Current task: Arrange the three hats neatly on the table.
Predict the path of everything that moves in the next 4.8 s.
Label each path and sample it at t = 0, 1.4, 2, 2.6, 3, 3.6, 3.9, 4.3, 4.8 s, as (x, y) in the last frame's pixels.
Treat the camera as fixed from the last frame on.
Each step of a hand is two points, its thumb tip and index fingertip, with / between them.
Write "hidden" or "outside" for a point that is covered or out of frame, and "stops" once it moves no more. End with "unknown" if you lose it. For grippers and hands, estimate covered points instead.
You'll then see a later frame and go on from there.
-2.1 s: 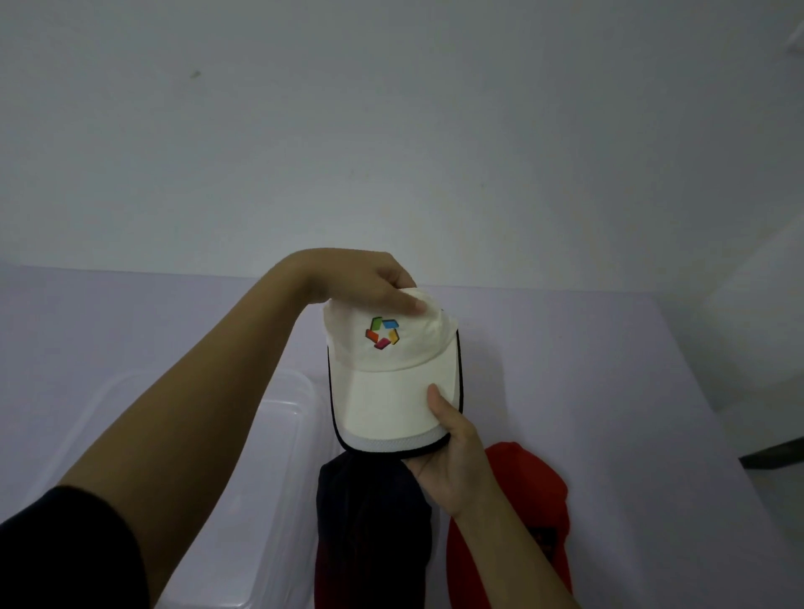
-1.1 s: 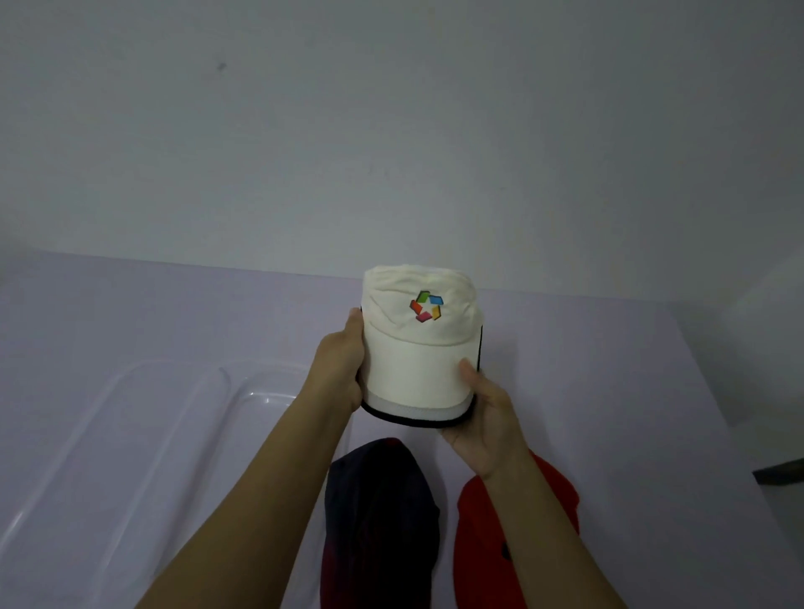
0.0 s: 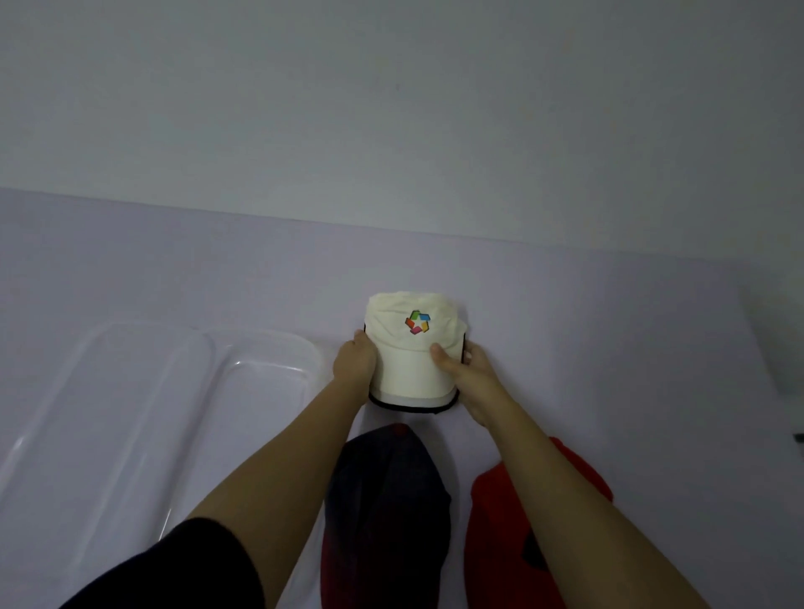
red cap with black patch: (515, 534) (548, 557) (565, 564) (569, 570) (577, 574) (566, 567) (561, 576) stops
navy cap with maroon brim: (386, 527) (386, 527) (386, 527) (386, 527) (386, 527) (386, 527) (386, 527) (386, 527) (391, 567)
left hand: (358, 334)/(367, 351) (516, 469)/(504, 466) (518, 472)/(519, 466) (517, 467)/(522, 465) (498, 464)/(503, 465) (491, 454)/(489, 449) (480, 420)/(478, 394) (345, 479)/(344, 418) (392, 477)/(387, 468)
right hand: (427, 344)/(435, 337) (615, 508)/(601, 494) (619, 511)/(611, 507) (626, 511)/(610, 506) (627, 485)/(617, 496) (634, 518)/(629, 509) (668, 497)/(662, 469) (434, 516)/(448, 445) (430, 509)/(422, 472)

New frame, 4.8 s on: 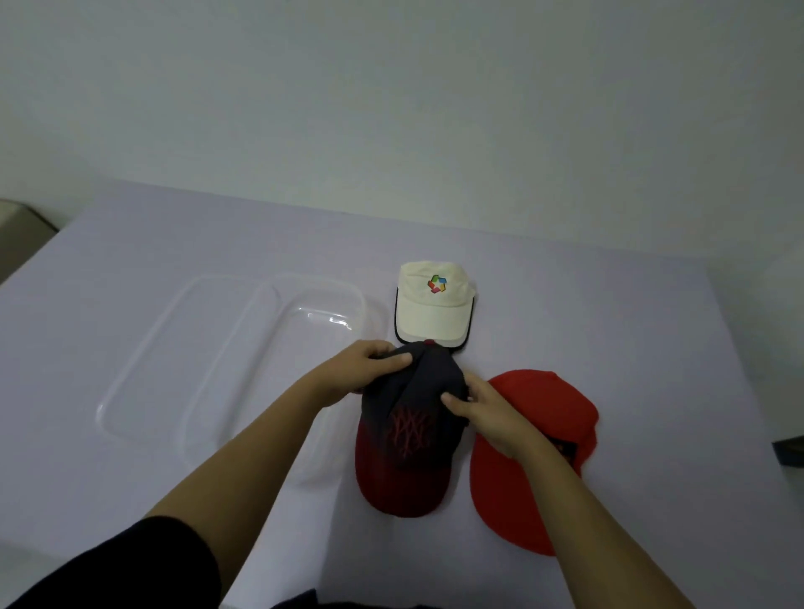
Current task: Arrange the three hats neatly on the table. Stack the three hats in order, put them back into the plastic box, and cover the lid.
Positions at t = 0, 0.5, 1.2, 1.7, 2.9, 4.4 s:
navy cap with maroon brim: (410, 427) (420, 411) (443, 419) (425, 448) (287, 423) (285, 381)
left hand: (414, 358)/(410, 364) (406, 390)/(417, 383) (401, 315)/(407, 353) (395, 311)/(387, 349) (277, 383)/(305, 379) (300, 313)/(317, 273)
right hand: (440, 395)/(435, 373) (461, 370)/(461, 346) (500, 399)/(467, 368) (482, 418)/(449, 388) (326, 383)/(328, 348) (355, 386)/(384, 370)

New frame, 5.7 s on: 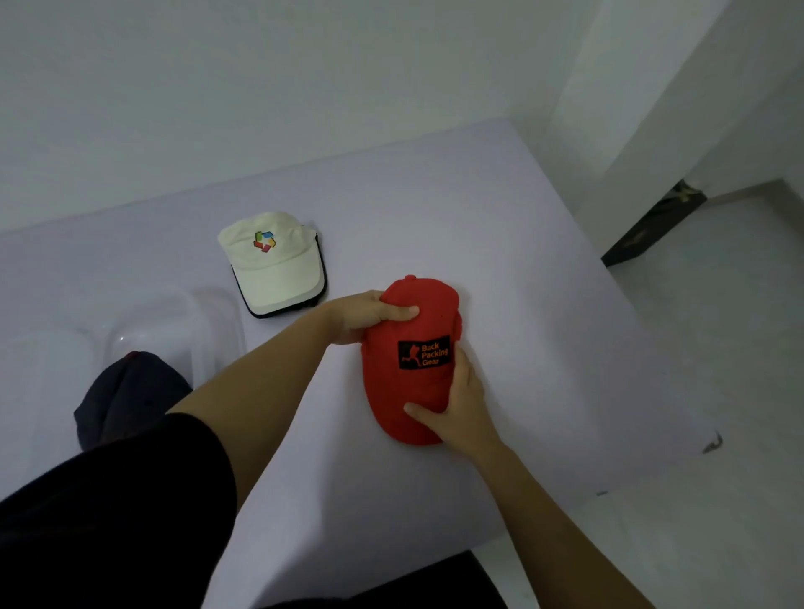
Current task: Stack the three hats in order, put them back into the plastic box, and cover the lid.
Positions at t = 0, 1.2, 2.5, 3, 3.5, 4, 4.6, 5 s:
red cap with black patch: (412, 358) outside (88, 362) (100, 360) (88, 358) stops
navy cap with maroon brim: (129, 402) (119, 457) (106, 464) (119, 460) (133, 454) (128, 457) (135, 450) (122, 460)
left hand: (419, 314)/(422, 314) outside (95, 375)/(124, 369) (103, 370)/(124, 361) (65, 419)/(83, 401) (77, 418)/(54, 414) (29, 406)/(41, 402) (36, 389)/(62, 397)
right hand: (396, 404)/(454, 340) (77, 449)/(162, 346) (91, 455)/(119, 374) (100, 441)/(139, 374) (125, 429)/(161, 380) (123, 433)/(154, 366) (175, 373)/(198, 365) (156, 379)/(170, 376)

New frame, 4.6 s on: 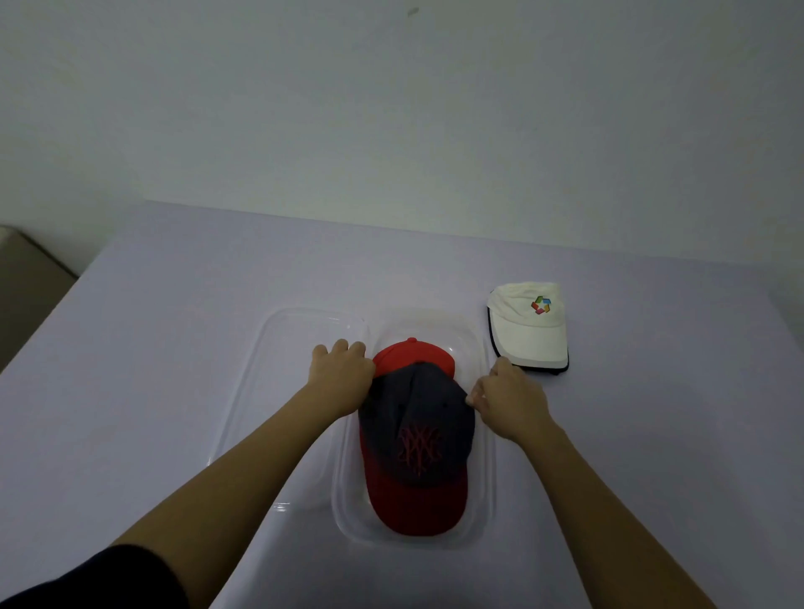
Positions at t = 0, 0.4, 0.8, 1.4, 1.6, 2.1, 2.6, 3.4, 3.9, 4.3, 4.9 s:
red cap with black patch: (413, 354) (413, 354) (422, 353) (425, 359) (429, 361) (433, 360) (442, 369) stops
left hand: (357, 373)/(357, 372) (375, 363)/(376, 375) (406, 370)/(410, 355) (404, 354)/(404, 335) (408, 356)/(405, 341) (414, 355)/(413, 331) (411, 395)/(405, 365) (420, 386)/(396, 382) (425, 392)/(403, 379) (471, 321)/(447, 290) (533, 304)/(519, 297)
right hand: (471, 394)/(480, 394) (455, 392)/(453, 393) (445, 382)/(452, 361) (459, 382)/(456, 383) (472, 387)/(469, 389) (465, 369)/(466, 352) (435, 392)/(456, 360) (453, 377)/(453, 386) (456, 381)/(460, 387) (525, 342)/(536, 330) (546, 345)/(583, 351)

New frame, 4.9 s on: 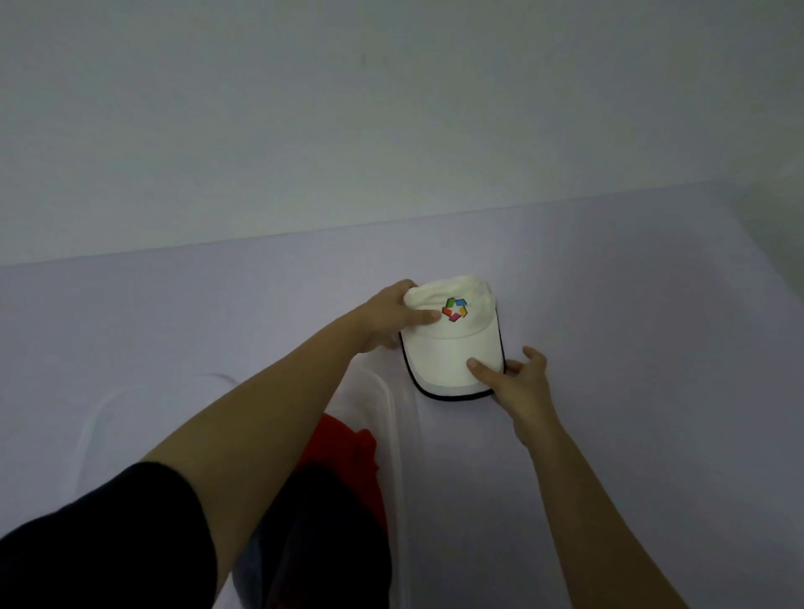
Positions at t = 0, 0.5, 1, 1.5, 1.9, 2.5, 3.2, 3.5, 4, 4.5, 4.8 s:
white visor cap with colorful logo: (452, 337) (455, 316) (299, 284) (250, 333) (268, 350) (292, 409) (299, 404) (294, 415) (310, 421) (308, 406) (289, 421)
red cap with black patch: (342, 452) (342, 452) (342, 452) (276, 450) (255, 495) (265, 499) stops
navy cap with maroon brim: (320, 546) (320, 546) (320, 546) (325, 563) (308, 607) outside stops
left hand: (442, 312)/(428, 301) (427, 288)/(394, 266) (236, 293)/(259, 267) (173, 347)/(222, 302) (218, 368)/(244, 324) (252, 434)/(282, 387) (259, 424)/(255, 357) (260, 439)/(251, 373) (272, 443)/(270, 412) (262, 411)/(249, 410) (230, 440)/(242, 418)
right hand: (470, 360)/(523, 347) (477, 347)/(475, 315) (291, 384)/(337, 293) (259, 523)/(309, 439) outside/(308, 476) (333, 421)/(339, 351) (320, 410)/(345, 367) (304, 434)/(347, 382) (313, 456)/(355, 397) (350, 409)/(376, 410) (335, 440)/(342, 419)

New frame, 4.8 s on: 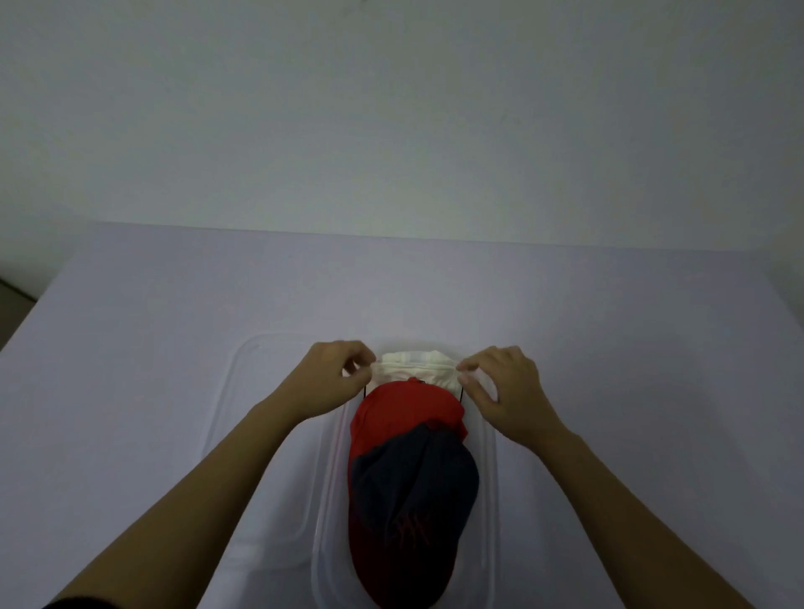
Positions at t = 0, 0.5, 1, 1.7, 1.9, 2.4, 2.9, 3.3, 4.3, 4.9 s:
clear plastic box lid: (264, 442) (264, 442) (264, 442) (264, 442) (264, 442) (264, 442) (273, 443) (208, 413) (412, 483) (409, 482)
left hand: (374, 372)/(377, 361) (380, 395)/(377, 379) (398, 460)/(381, 461) (394, 450)/(388, 414) (408, 472)/(389, 429) (354, 443)/(343, 403) (240, 449)/(185, 455) (173, 417)/(125, 377) (364, 440)/(338, 398) (360, 448)/(334, 408)
right hand: (457, 383)/(453, 375) (449, 410)/(462, 414) (439, 454)/(452, 457) (441, 444)/(444, 405) (432, 452)/(439, 410) (445, 448)/(460, 406) (483, 467)/(496, 434) (488, 452)/(510, 419) (484, 436)/(496, 414) (478, 444)/(490, 419)

